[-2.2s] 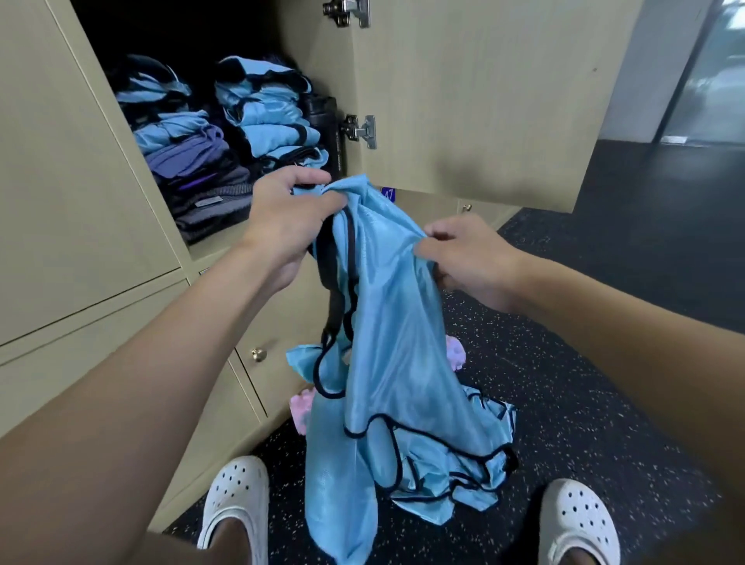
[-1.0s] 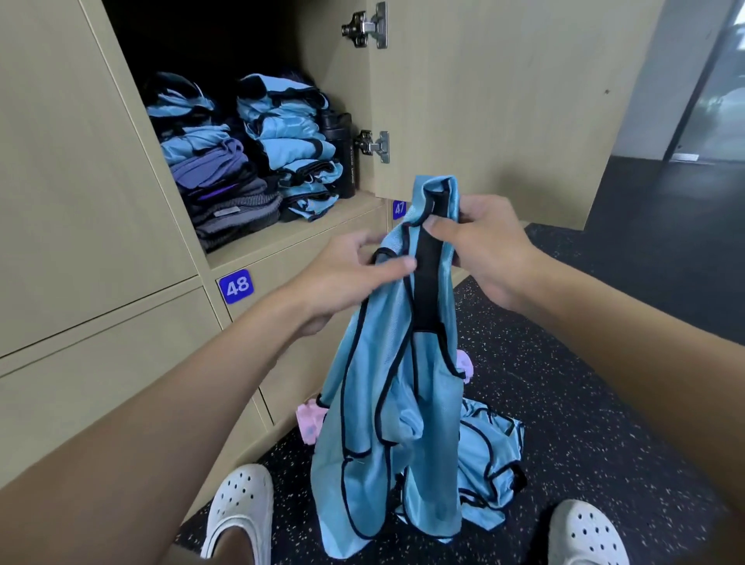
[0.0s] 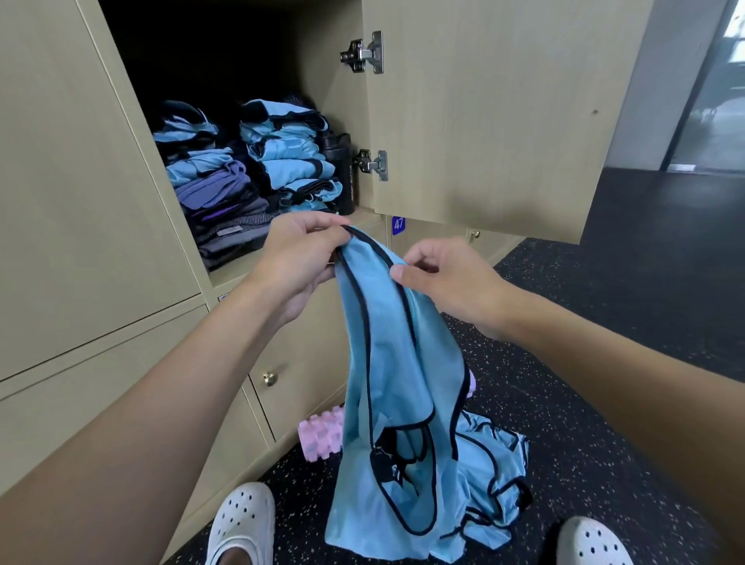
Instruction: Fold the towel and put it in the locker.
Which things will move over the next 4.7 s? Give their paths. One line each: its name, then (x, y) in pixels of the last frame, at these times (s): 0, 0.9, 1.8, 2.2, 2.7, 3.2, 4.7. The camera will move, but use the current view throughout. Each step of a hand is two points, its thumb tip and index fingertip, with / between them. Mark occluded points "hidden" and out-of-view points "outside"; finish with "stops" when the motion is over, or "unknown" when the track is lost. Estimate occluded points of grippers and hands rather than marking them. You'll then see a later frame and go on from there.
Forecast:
light blue vest with black trim: (396, 390) (438, 390) (412, 393) (425, 391) (438, 390) (440, 394) (414, 431)
left hand: (344, 237)/(355, 228) (439, 307)/(434, 316) (399, 257)/(399, 233) (436, 323)/(419, 281) (437, 278)/(427, 290) (440, 282)/(432, 265) (403, 312)/(396, 322)
right hand: (390, 269)/(399, 279) (444, 219)/(443, 239) (429, 225)/(429, 210) (463, 211)/(446, 218) (461, 203)/(441, 216) (427, 241)/(458, 259) (421, 325)/(415, 287)

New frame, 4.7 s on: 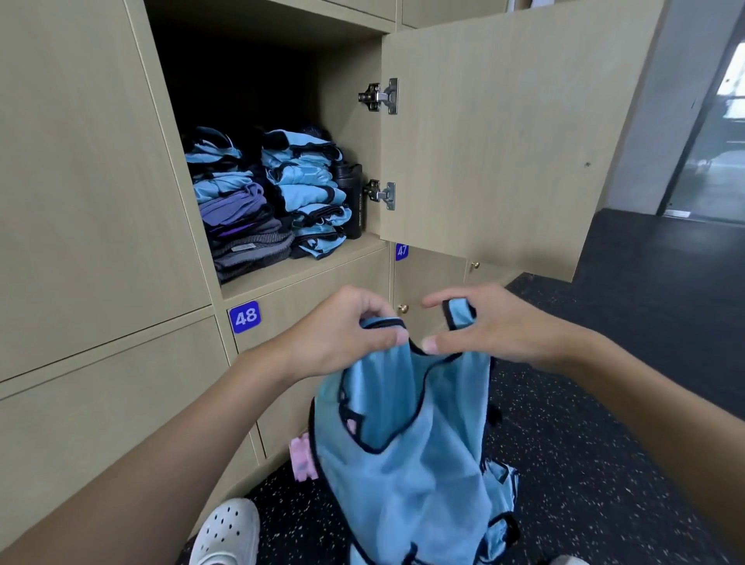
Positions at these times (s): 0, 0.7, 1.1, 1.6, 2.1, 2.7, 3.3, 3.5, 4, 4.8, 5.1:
light blue vest with black trim: (407, 448) (425, 448) (401, 436) (427, 433) (427, 426) (424, 438) (404, 433) (409, 430) (418, 415) (410, 421) (408, 424)
left hand: (404, 336)/(396, 344) (374, 312)/(384, 317) (410, 310)/(391, 295) (404, 293)/(402, 291) (393, 297)/(380, 307) (375, 294)/(409, 298) (425, 282)/(423, 285) (433, 330)/(428, 284) (410, 283)/(415, 281) (398, 293)/(386, 255) (389, 286)/(383, 254)
right hand: (420, 348)/(415, 313) (413, 328)/(411, 294) (392, 320)/(407, 332) (416, 304)/(416, 272) (436, 286)/(440, 300) (441, 306)/(438, 317) (425, 309)/(413, 301) (417, 283)/(426, 293) (421, 284)/(427, 290) (423, 304)/(440, 317) (430, 293)/(439, 310)

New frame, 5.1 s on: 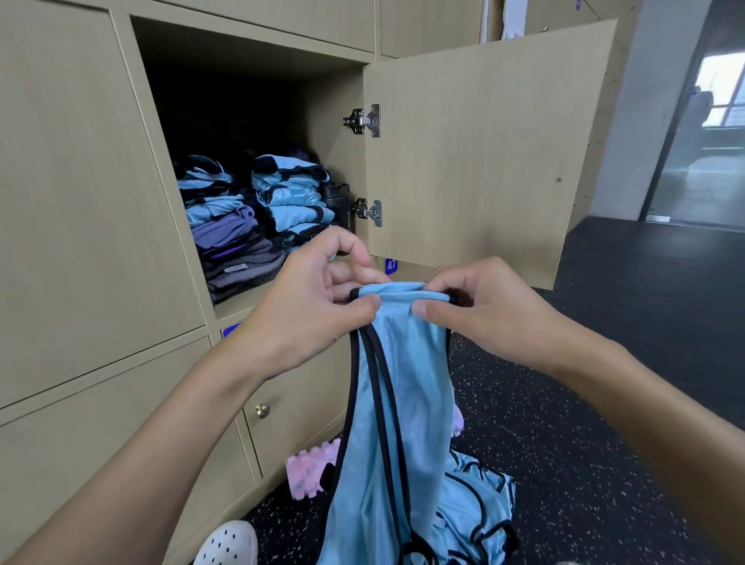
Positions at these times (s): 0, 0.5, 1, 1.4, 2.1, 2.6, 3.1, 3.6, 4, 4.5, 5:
light blue vest with black trim: (393, 431) (416, 403) (421, 392) (419, 406) (432, 410) (433, 418) (419, 410) (418, 400) (419, 415) (407, 405) (428, 409)
left hand: (372, 302)/(365, 272) (350, 257)/(342, 231) (363, 262)/(333, 214) (411, 324)/(362, 243) (368, 293)/(325, 227) (385, 296)/(338, 226) (360, 293)/(315, 236) (415, 336)/(348, 247) (403, 331)/(357, 257) (366, 297)/(347, 264) (371, 340)/(377, 324)
right hand: (410, 307)/(419, 322) (406, 277)/(418, 292) (409, 282)/(425, 234) (423, 265)/(466, 182) (424, 325)/(433, 231) (422, 326)/(442, 230) (418, 324)/(437, 236) (418, 289)/(455, 211) (426, 292)/(466, 217) (450, 284)/(460, 260) (447, 304)/(446, 281)

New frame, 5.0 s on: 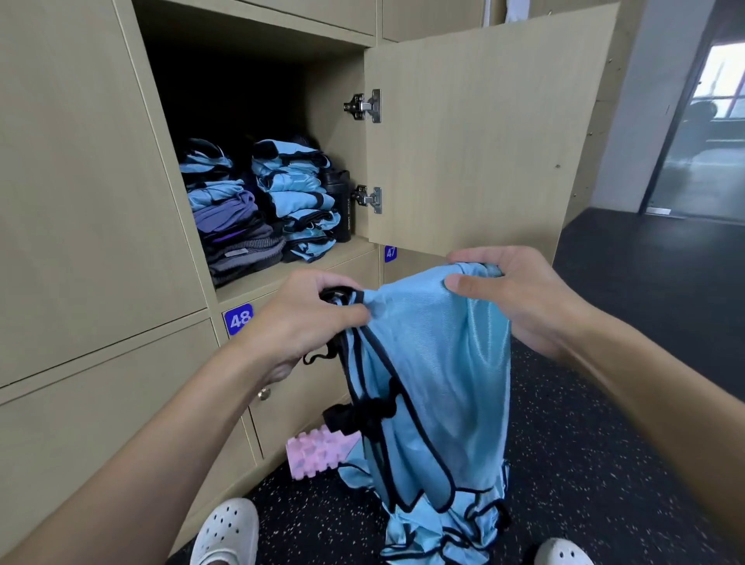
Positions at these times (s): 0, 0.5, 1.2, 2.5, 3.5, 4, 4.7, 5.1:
light blue vest with black trim: (425, 384) (407, 381) (409, 411) (412, 365) (408, 369) (395, 337) (408, 317) (378, 269)
left hand: (370, 319)/(376, 303) (357, 292)/(354, 300) (372, 307)/(356, 325) (422, 322)/(341, 229) (396, 328)/(363, 230) (383, 284)/(318, 227) (398, 346)/(389, 277) (368, 290)/(360, 251)
right hand: (444, 285)/(444, 263) (446, 290)/(454, 303) (448, 319)/(467, 323) (404, 276)/(448, 234) (402, 301)/(406, 272) (388, 338)/(392, 240) (410, 320)/(403, 248) (381, 283)/(387, 228)

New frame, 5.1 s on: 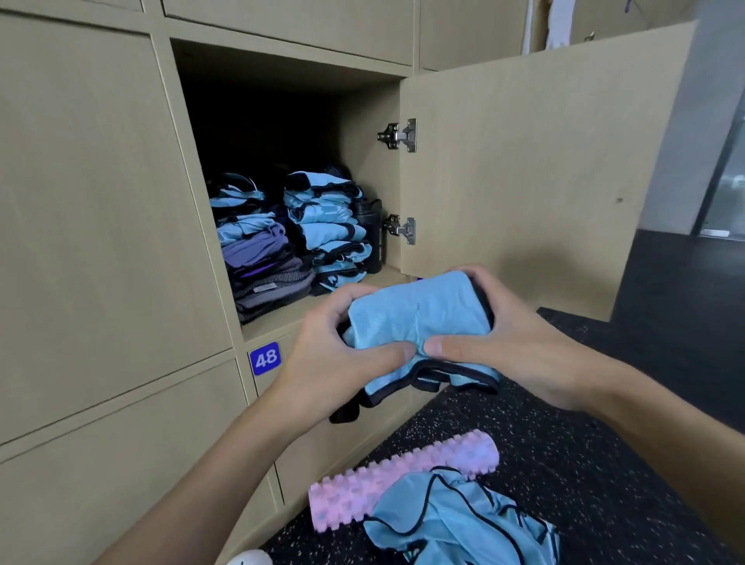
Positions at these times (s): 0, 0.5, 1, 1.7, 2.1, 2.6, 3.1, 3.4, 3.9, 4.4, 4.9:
light blue vest with black trim: (419, 330) (372, 212) (331, 144) (306, 171) (309, 183) (307, 185) (307, 183) (307, 177) (312, 184) (307, 199) (304, 191)
left hand: (407, 352)/(399, 308) (377, 239)/(355, 200) (327, 162)/(315, 132) (303, 177)/(294, 165) (304, 187)/(296, 180) (299, 189)/(295, 179) (300, 184)/(292, 175) (301, 178)/(291, 169) (305, 187)/(303, 177) (307, 208)/(297, 192) (306, 207)/(296, 187)
right hand: (424, 350)/(430, 281) (383, 226)/(385, 207) (338, 151)/(342, 131) (308, 173)/(305, 165) (309, 189)/(309, 180) (309, 189)/(307, 174) (310, 191)/(309, 171) (311, 187)/(310, 162) (315, 210)/(314, 176) (309, 230)/(310, 194) (307, 225)/(312, 187)

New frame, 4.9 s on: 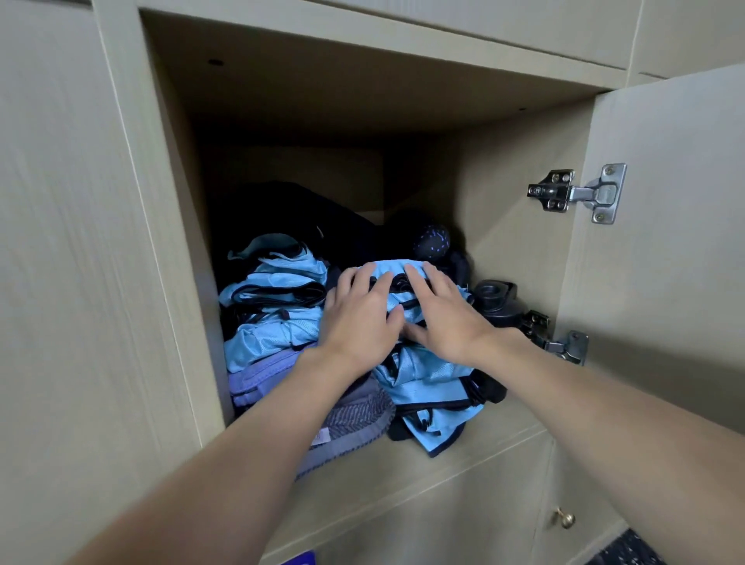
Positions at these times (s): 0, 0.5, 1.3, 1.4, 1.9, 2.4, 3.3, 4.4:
light blue vest with black trim: (398, 281) (413, 267) (413, 267) (413, 267) hidden hidden hidden hidden
left hand: (397, 298)/(386, 264) (398, 296)/(388, 253) (407, 329)/(401, 293) (422, 356)/(417, 319) outside outside outside outside
right hand: (396, 323)/(411, 262) (419, 348)/(435, 269) (437, 375)/(449, 299) (451, 395)/(462, 319) outside outside outside outside

